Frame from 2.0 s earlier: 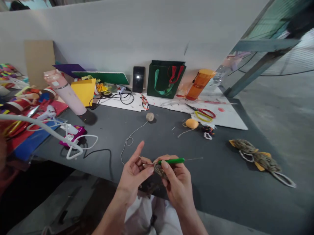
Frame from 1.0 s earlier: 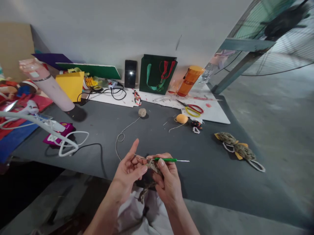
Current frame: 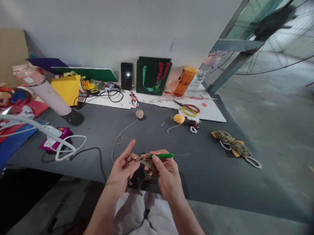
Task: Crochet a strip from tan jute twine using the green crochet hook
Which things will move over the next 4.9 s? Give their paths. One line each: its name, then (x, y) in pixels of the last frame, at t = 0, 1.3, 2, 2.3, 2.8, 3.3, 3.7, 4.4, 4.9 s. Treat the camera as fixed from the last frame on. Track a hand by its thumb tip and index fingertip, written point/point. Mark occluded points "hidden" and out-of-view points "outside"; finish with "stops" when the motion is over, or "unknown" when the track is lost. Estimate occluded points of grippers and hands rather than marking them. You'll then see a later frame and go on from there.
left hand: (142, 161)/(135, 140) (143, 165)/(135, 143) (142, 166)/(134, 144) (142, 167)/(135, 144) (145, 167)/(132, 141) (146, 167)/(132, 141) (146, 168)/(133, 141) (144, 167)/(134, 142) (143, 165)/(133, 141)
right hand: (152, 156)/(151, 156) (159, 156)/(157, 157) (160, 158)/(158, 160) (160, 158)/(160, 159) (159, 157)/(158, 159) (160, 157)/(158, 159) (159, 156)/(158, 159) (161, 156)/(160, 159) (162, 155)/(161, 159)

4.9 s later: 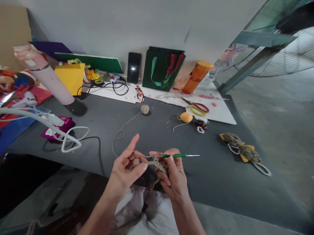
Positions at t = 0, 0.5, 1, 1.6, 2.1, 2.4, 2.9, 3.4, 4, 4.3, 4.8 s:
green crochet hook: (175, 155) (177, 156) (172, 157) (176, 158) (179, 179) (182, 175) (180, 185) (170, 204) (165, 201) (171, 185) (174, 164)
crocheted tan jute strip: (157, 165) (156, 165) (156, 168) (155, 167) (152, 171) (154, 173) (153, 174) (143, 168) (142, 172) (148, 175) (154, 178)
left hand: (147, 162)/(137, 136) (145, 163)/(136, 137) (147, 163)/(140, 137) (143, 164)/(131, 137) (141, 165)/(127, 136) (141, 164)/(128, 136) (141, 166)/(127, 137) (139, 163)/(127, 140) (144, 167)/(125, 140) (147, 168)/(144, 146) (147, 173)/(144, 145)
right hand: (169, 153)/(166, 157) (170, 155)/(167, 159) (167, 155)/(163, 160) (167, 158)/(163, 162) (163, 172)/(153, 172) (165, 171)/(158, 173) (159, 177)/(150, 178) (158, 185)/(145, 177) (156, 184)/(147, 175) (157, 176)/(152, 173) (164, 165)/(159, 166)

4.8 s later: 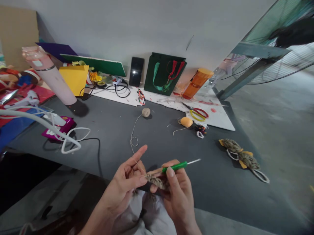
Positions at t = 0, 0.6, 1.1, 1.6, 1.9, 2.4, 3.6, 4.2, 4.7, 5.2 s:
green crochet hook: (175, 167) (172, 184) (176, 168) (168, 189) (179, 175) (170, 169) (127, 147) (134, 148) stops
crocheted tan jute strip: (155, 181) (151, 186) (154, 187) (150, 180) (153, 181) (150, 175) (144, 157) (147, 155) (151, 154) (151, 150)
left hand: (149, 176)/(145, 147) (149, 175)/(147, 148) (149, 180)/(152, 154) (150, 172)/(145, 146) (149, 173)/(146, 146) (153, 177)/(147, 148) (112, 144)/(101, 126) (123, 153)/(126, 152) (121, 155)/(126, 137) (121, 155)/(124, 139)
right hand: (165, 168)/(160, 169) (160, 178)/(156, 177) (168, 169)/(162, 171) (155, 177)/(152, 175) (169, 172)/(162, 170) (161, 167)/(158, 169) (172, 156)/(170, 153) (140, 173)/(139, 157) (160, 175)/(154, 158) (173, 171)/(173, 150)

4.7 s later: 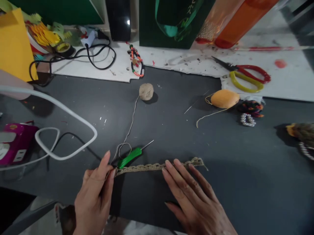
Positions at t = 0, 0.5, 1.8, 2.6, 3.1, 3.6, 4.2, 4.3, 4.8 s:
green crochet hook: (130, 157) (128, 156) (128, 157) (124, 155) hidden outside outside outside outside
crocheted tan jute strip: (157, 166) (157, 162) (157, 169) (150, 163) (157, 223) outside outside outside outside
left hand: (111, 172)/(108, 153) (110, 174)/(108, 153) (110, 174)/(115, 157) (106, 171)/(100, 150) (126, 221)/(122, 174) (144, 225)/(136, 168) outside/(118, 154) outside/(119, 155) outside/(148, 181)
right hand: (173, 191)/(162, 171) (196, 191)/(199, 167) outside unknown

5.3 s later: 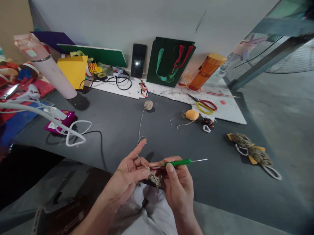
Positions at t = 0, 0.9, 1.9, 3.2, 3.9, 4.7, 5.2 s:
green crochet hook: (178, 163) (166, 173) (168, 176) (173, 165) (182, 176) (172, 191) (183, 171)
crocheted tan jute strip: (154, 178) (150, 173) (151, 180) (146, 189) (145, 185) (149, 184) (145, 191)
left hand: (150, 170)/(146, 141) (148, 166)/(143, 141) (149, 169)/(145, 145) (149, 177)/(152, 154) (149, 170)/(149, 152) (153, 170)/(147, 147) (151, 178)/(156, 158)
right hand: (168, 163)/(164, 161) (154, 169)/(151, 166) (157, 172)/(153, 169) (167, 167)/(160, 169) (167, 173)/(163, 170) (157, 179)/(154, 173) (174, 171)/(167, 172)

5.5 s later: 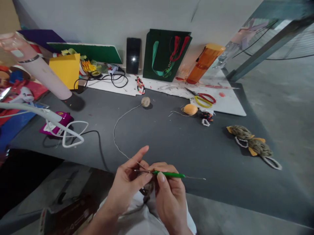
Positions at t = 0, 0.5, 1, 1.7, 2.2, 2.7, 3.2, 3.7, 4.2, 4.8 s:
green crochet hook: (168, 174) (170, 191) (176, 169) (189, 171) (169, 193) (188, 183) (175, 167) (170, 186) (171, 165) (166, 173)
crocheted tan jute strip: (149, 185) (155, 172) (157, 177) (159, 181) (151, 170) (157, 181) (157, 190) (153, 184) (153, 190) (143, 183)
left hand: (153, 174)/(148, 148) (149, 174)/(132, 140) (151, 175)/(140, 142) (150, 174)/(144, 145) (148, 171)/(136, 142) (149, 174)/(145, 148) (151, 181)/(149, 152) (150, 174)/(144, 147) (146, 177)/(149, 153) (143, 168)/(141, 145)
right hand: (161, 171)/(157, 172) (158, 175)/(154, 171) (167, 167)/(165, 166) (178, 173)/(170, 173) (159, 181)/(148, 176) (169, 180)/(166, 174) (169, 168)/(163, 169) (158, 177)/(154, 175) (165, 166)/(160, 167) (156, 170)/(149, 167)

